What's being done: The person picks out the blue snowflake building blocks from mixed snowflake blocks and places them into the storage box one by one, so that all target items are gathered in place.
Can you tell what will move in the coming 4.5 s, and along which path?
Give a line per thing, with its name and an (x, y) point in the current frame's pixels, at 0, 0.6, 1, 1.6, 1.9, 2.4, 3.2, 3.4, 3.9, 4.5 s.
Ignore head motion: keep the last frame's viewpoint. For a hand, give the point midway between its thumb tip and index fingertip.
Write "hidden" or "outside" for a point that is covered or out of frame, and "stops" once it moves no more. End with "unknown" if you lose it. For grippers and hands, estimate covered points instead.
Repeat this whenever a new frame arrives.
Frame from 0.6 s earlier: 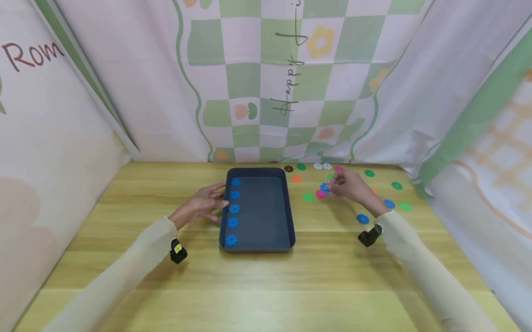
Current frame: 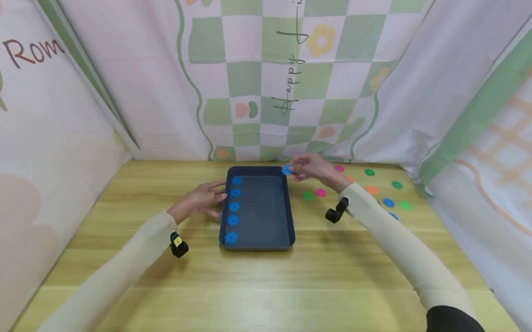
blue snowflake block: (287, 170) (255, 176) (248, 181) stops
blue snowflake block: (362, 217) (362, 217) (362, 217) (362, 217) (362, 217) (362, 217) (362, 217) (362, 217) (352, 214) (342, 202)
right hand: (301, 169) (268, 179) (261, 185) (260, 181) (265, 181) (296, 169) (351, 180) (360, 194) (362, 215) (352, 204)

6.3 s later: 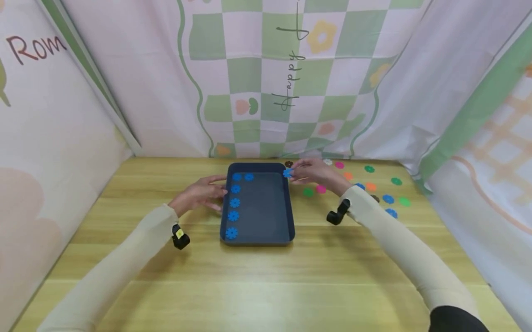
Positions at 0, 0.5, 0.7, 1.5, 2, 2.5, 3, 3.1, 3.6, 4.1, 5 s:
blue snowflake block: (288, 172) (257, 181) (255, 182) (247, 188) stops
right hand: (302, 171) (272, 178) (269, 180) (261, 187) (268, 180) (286, 176) (324, 174) (335, 175) (372, 179) (371, 186) (373, 191)

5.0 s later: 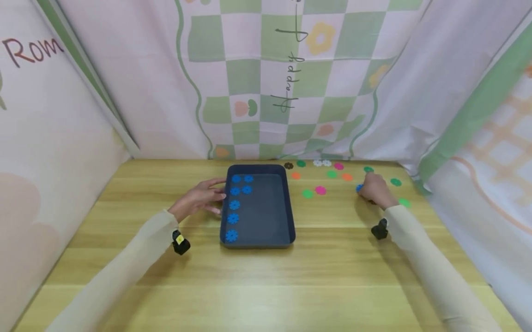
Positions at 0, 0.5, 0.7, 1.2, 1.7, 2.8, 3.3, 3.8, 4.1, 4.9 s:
blue snowflake block: (360, 189) (343, 184) (332, 182) (312, 179) (282, 182) (248, 200) stops
right hand: (373, 191) (356, 182) (345, 181) (325, 177) (296, 179) (262, 197) (263, 194) (277, 185) (287, 184) (368, 175)

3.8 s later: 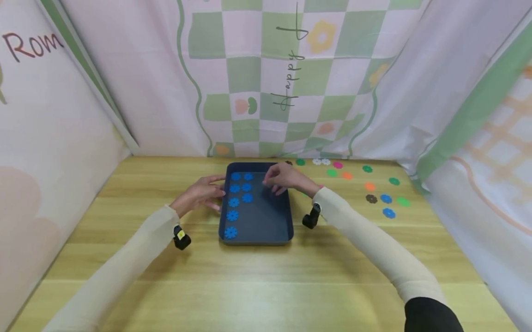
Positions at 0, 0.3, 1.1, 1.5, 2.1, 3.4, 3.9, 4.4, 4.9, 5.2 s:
blue snowflake block: (386, 198) (386, 198) (386, 198) (386, 198) (384, 197) (322, 183) (282, 188) (256, 201) (248, 211) (246, 213)
right hand: (276, 184) (286, 182) (367, 174) (391, 182) (397, 197) (336, 181) (298, 186) (272, 197) (262, 207) (261, 209)

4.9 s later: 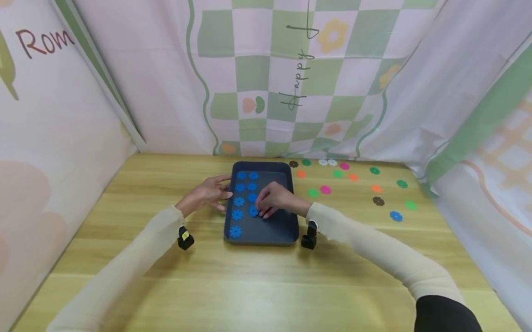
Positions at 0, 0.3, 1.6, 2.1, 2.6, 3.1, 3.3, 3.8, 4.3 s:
blue snowflake block: (396, 216) (396, 216) (396, 216) (396, 216) (396, 216) (392, 216) (391, 217) (368, 211) hidden
right hand: (267, 207) (267, 209) (310, 185) (351, 187) (397, 198) (402, 218) (400, 218) (378, 210) unknown

